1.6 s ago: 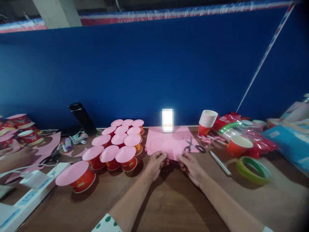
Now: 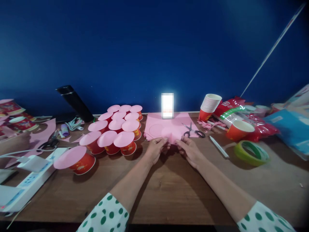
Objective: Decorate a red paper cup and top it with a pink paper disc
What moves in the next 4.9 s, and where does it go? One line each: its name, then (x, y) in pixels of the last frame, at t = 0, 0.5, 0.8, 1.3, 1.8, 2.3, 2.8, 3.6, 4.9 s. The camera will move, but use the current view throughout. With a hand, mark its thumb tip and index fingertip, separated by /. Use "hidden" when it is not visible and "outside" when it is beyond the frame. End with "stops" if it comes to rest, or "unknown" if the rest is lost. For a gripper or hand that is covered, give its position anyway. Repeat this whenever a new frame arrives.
left hand: (170, 139)/(169, 141) (170, 139)/(168, 142) (170, 138)/(169, 141) (170, 139)/(168, 142) (172, 143)/(171, 140) (175, 146)/(173, 139) (175, 145)/(173, 139) (173, 144)/(164, 131) (174, 144)/(164, 130)
right hand: (176, 140)/(178, 142) (175, 140)/(178, 143) (175, 141)/(178, 143) (175, 140)/(177, 142) (174, 141)/(175, 141) (174, 144)/(174, 135) (174, 144)/(174, 135) (172, 145)/(172, 136) (173, 143)/(175, 137)

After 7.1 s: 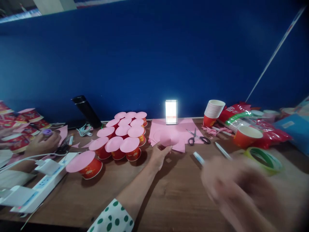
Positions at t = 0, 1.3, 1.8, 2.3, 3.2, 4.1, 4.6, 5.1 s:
pink paper disc: (168, 139) (173, 141) (172, 142) (173, 143) (176, 142) stops
white and blue glue stick: (200, 159) (207, 163) stops
left hand: (173, 146)/(170, 145) (173, 144)/(172, 146) (177, 149)/(174, 146) (175, 146)/(173, 146) (177, 149)/(175, 151) stops
right hand: (208, 168)/(203, 168) (180, 146)/(182, 139) (176, 148)/(179, 140) (176, 149)/(179, 140) (177, 148)/(181, 138) (178, 147)/(183, 138) (178, 147)/(182, 138) (177, 148)/(181, 140)

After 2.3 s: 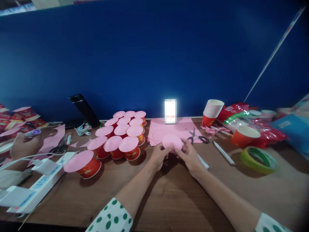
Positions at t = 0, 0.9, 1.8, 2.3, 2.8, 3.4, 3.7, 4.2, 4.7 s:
pink paper disc: (172, 142) (175, 141) (177, 140) (176, 140) (176, 141) (177, 141) (176, 141) (177, 142) (178, 144)
left hand: (174, 146)/(172, 145) (176, 148)/(174, 150) (176, 148)/(172, 152) (176, 148)/(172, 151) (176, 147)/(172, 152) (177, 148)/(172, 152) (177, 150)/(173, 152) (178, 150)/(175, 154) (175, 148)/(174, 149)

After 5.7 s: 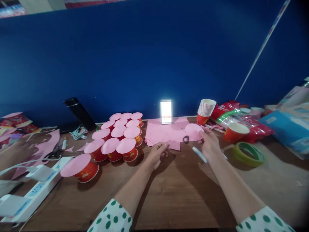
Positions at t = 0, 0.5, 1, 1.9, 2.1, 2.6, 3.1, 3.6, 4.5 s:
pink paper disc: (194, 132) (201, 133) (200, 137) stops
pink paper sheet with traced circles: (159, 137) (159, 137) (169, 140) (169, 139) (170, 139) (169, 139) (168, 139) (164, 137) (164, 138)
left hand: (168, 144)/(168, 146) (171, 145)/(169, 149) (168, 147)/(169, 145) (157, 141)/(156, 143) (161, 143)/(159, 145) (167, 147)/(167, 148) (159, 142)/(160, 138) (159, 144)/(161, 145) (160, 144)/(161, 146)
right hand: (199, 131)/(201, 128) (204, 133)/(207, 128) (182, 144)/(180, 135) (179, 149)/(177, 149) (178, 150)/(176, 150) (178, 150)/(176, 149) (182, 146)/(177, 139) (178, 143)/(170, 138) (178, 144)/(176, 145)

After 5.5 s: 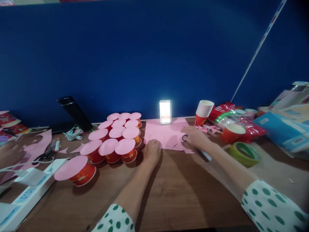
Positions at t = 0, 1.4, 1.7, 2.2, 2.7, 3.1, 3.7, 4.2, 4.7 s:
red paper cup: (206, 106) (206, 106) (206, 106) (206, 106) (206, 106) (206, 106) (206, 106) (203, 107) (209, 93)
pink paper scrap: (188, 151) (198, 128) hidden hidden hidden hidden hidden hidden hidden
left hand: (160, 145)/(160, 147) (159, 147)/(162, 147) (161, 147)/(163, 147) (159, 145)/(153, 138) (160, 146)/(153, 136) (161, 146)/(152, 135) (162, 145)/(157, 141) stops
right hand: (186, 136)/(181, 133) (200, 128)/(198, 127) (194, 126)/(194, 125) (160, 141)/(167, 136) (162, 146)/(167, 136) (160, 138)/(160, 133) (187, 112)/(185, 107) (205, 106)/(204, 108) (207, 91)/(211, 93)

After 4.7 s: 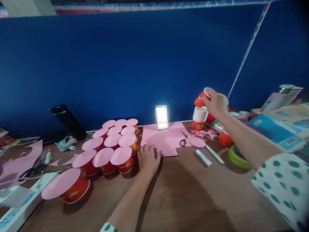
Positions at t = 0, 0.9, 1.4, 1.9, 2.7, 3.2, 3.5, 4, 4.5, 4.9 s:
red paper cup: (203, 98) (168, 154) (168, 150) (163, 148) (154, 145) (155, 145) (155, 145) (156, 146) (154, 145) (157, 146)
white pen: (215, 154) (215, 154) (215, 154) (215, 154) (215, 154) (215, 154) (215, 154) (208, 147) (206, 142) (176, 148)
left hand: (159, 151)/(154, 146) (167, 154)/(166, 143) (156, 150)/(163, 143) (165, 155)/(163, 148) (152, 144)/(156, 144) (153, 145)/(157, 144) stops
right hand: (202, 97)/(206, 98) (172, 154)/(176, 141) (175, 150)/(171, 149) (169, 159)/(162, 159) (167, 161)/(163, 161) unknown

